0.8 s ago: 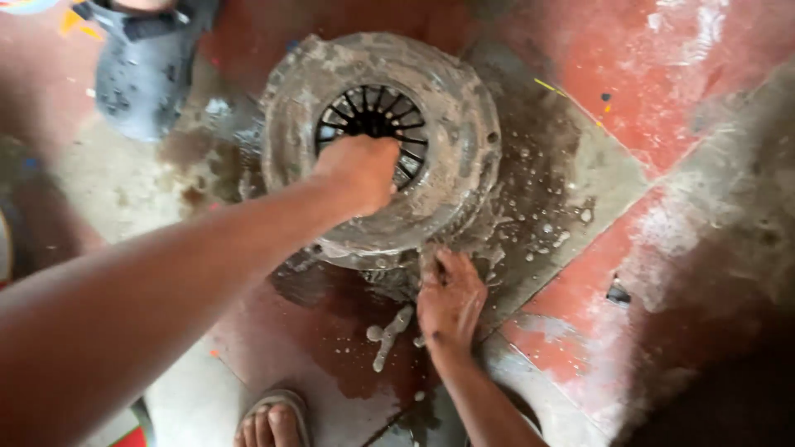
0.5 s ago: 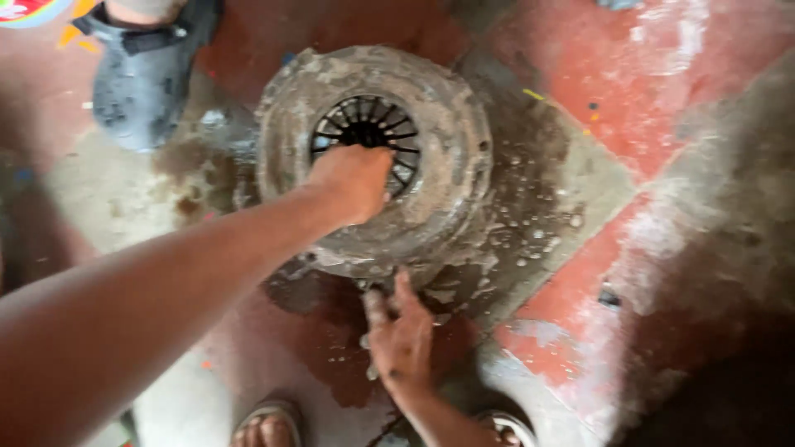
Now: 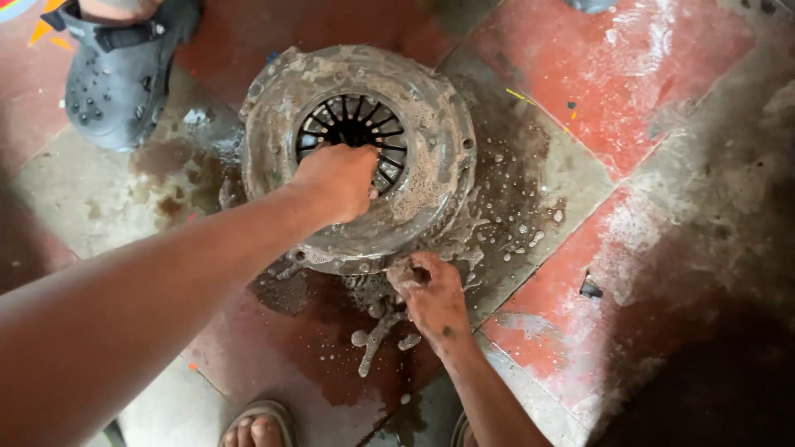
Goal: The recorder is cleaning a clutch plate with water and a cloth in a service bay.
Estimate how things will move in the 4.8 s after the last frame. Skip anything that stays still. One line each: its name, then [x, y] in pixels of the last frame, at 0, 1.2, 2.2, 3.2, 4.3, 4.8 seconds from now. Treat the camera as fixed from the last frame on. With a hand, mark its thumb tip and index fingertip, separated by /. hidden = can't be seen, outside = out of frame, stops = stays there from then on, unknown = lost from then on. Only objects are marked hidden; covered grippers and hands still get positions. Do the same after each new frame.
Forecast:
round metal clutch plate: [358, 155] [332, 175] [333, 183] [342, 184] stops
small soapy scrubbing cloth: [407, 273] [381, 241] hidden [446, 235] [443, 258] [433, 263]
left hand: [361, 196]/[356, 173] [319, 228]/[331, 193] [350, 241]/[352, 189] [347, 243]/[341, 194] [350, 243]/[346, 193] [352, 243]/[347, 191]
right hand: [388, 274]/[386, 277] [367, 244]/[385, 191] [425, 164]/[412, 128] [447, 245]/[448, 228] [438, 255]/[436, 251] [454, 286]/[427, 267]

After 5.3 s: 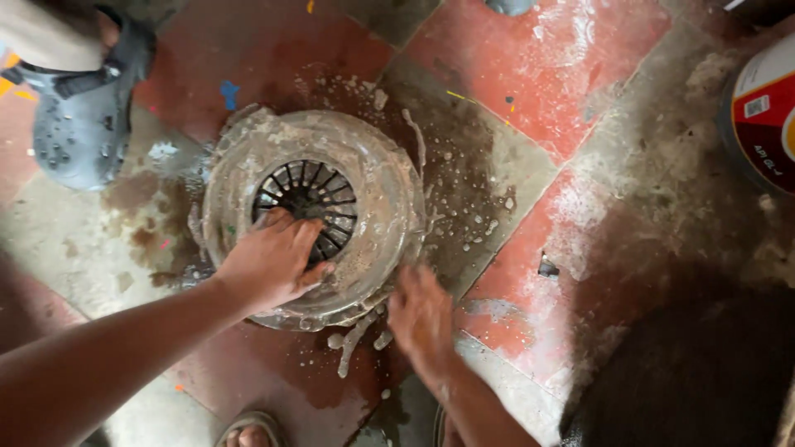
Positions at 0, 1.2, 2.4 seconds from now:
small soapy scrubbing cloth: hidden [397, 283] [427, 248]
left hand: [328, 268]/[317, 225] [347, 226]/[319, 218] [336, 249]/[312, 233]
right hand: [398, 288]/[400, 275] [401, 279]/[396, 279] [417, 239]/[418, 245]

